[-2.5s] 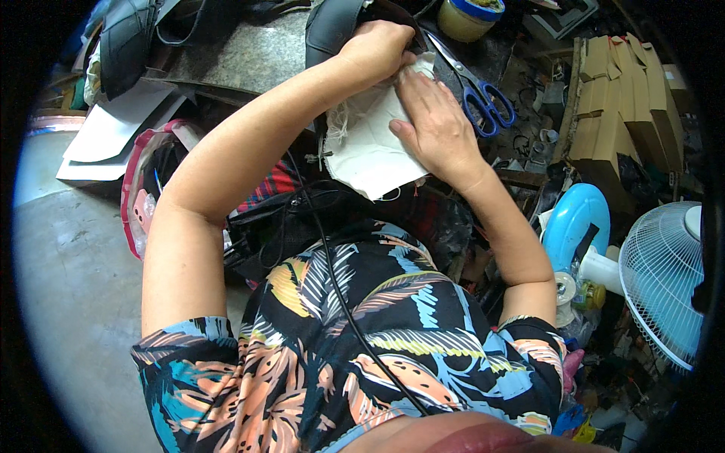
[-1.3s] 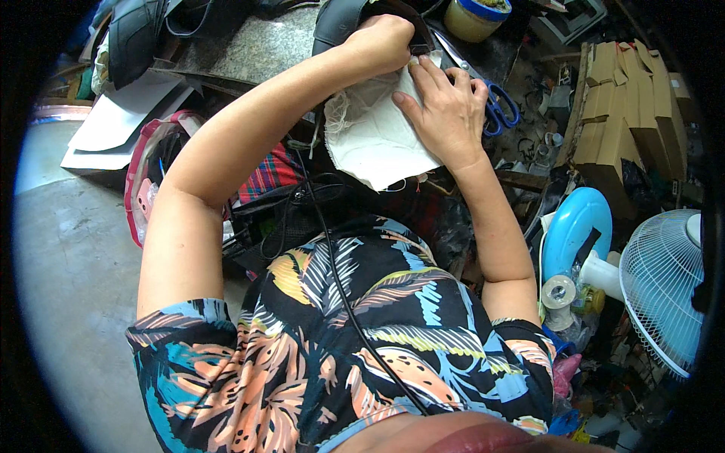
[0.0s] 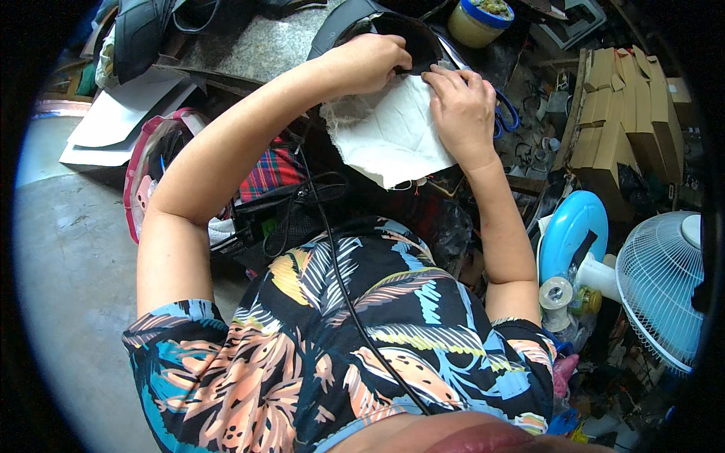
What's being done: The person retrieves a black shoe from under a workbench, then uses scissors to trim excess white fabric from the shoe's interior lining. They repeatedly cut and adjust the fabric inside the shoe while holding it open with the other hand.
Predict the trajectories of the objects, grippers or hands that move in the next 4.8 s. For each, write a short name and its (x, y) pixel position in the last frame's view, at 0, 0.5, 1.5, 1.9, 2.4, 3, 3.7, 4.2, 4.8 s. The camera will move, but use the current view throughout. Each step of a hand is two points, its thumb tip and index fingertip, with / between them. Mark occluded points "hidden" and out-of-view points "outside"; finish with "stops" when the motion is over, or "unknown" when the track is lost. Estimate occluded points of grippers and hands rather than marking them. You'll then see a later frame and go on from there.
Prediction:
black shoe upper with white fabric lining: (382, 95) (386, 92) (385, 93) (386, 90) (385, 90) (414, 111) (414, 108) (409, 105) (408, 103)
blue-handled scissors: (485, 91) (485, 91) (485, 91) (477, 93) (503, 130) (486, 140) (474, 132) (469, 123) (462, 122)
left hand: (393, 72)/(404, 61) (413, 55)/(414, 47) (410, 62)/(420, 51) (410, 51)/(425, 43) (363, 11)/(372, 5) (365, 52)/(358, 47) (415, 66)/(409, 63) (423, 65)/(418, 61) (420, 58)/(419, 55)
right hand: (434, 90)/(428, 74) (444, 69)/(456, 60) (415, 110)/(419, 102) (482, 116)/(501, 102) (506, 152)/(512, 140) (497, 165)/(511, 146) (477, 157)/(506, 146) (469, 148)/(500, 138) (468, 144)/(493, 132)

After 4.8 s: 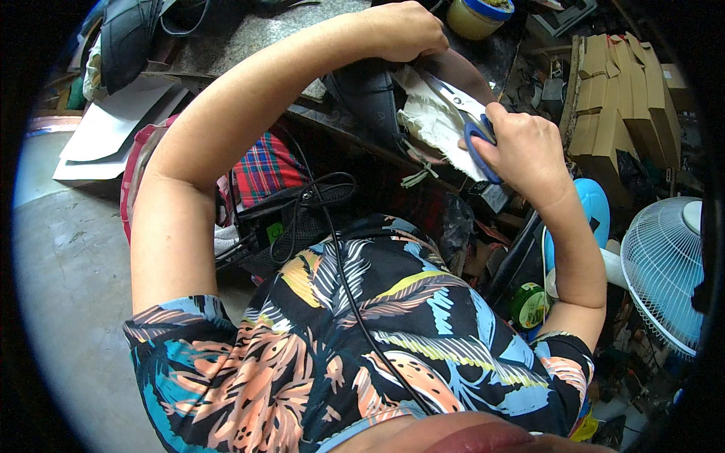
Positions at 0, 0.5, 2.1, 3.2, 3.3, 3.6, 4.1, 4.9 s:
black shoe upper with white fabric lining: (408, 97) (410, 92) (406, 108) (368, 81) (368, 81) (371, 73) (375, 80) (372, 80)
blue-handled scissors: (467, 116) (477, 113) (485, 77) (499, 75) stops
left hand: (419, 51)/(417, 48) (417, 47)/(413, 43) (399, 28)/(397, 19) (378, 94)/(396, 69) (380, 94)/(399, 71) (392, 98)/(414, 73) (381, 67)/(401, 55) (406, 50)/(394, 51)
right hand: (473, 138)/(498, 125) (476, 126)/(500, 116) (483, 68)/(485, 53) (416, 41)/(413, 31) (416, 38)/(414, 29) (418, 32)/(416, 27) (424, 66)/(428, 62) (419, 85)/(414, 68)

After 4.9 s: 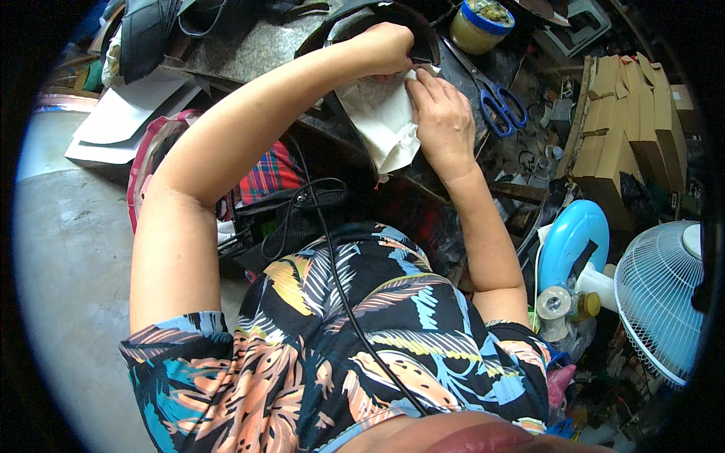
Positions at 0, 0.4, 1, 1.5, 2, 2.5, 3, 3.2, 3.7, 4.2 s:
left hand: (410, 63)/(398, 63) (411, 57)/(398, 54) (419, 60)/(419, 54) (420, 58)/(403, 49) (395, 55)/(394, 50) (411, 60)/(414, 42) (409, 66)/(414, 48) (404, 71)/(415, 52) (410, 71)/(415, 56) (418, 60)/(412, 52)
right hand: (418, 98)/(414, 81) (415, 101)/(413, 83) (416, 101)/(412, 86) (414, 100)/(412, 84) (415, 88)/(422, 74) (421, 76)/(437, 62) (423, 71)/(438, 67) (430, 71)/(436, 68) (435, 73)/(441, 72) (410, 101)/(414, 81)

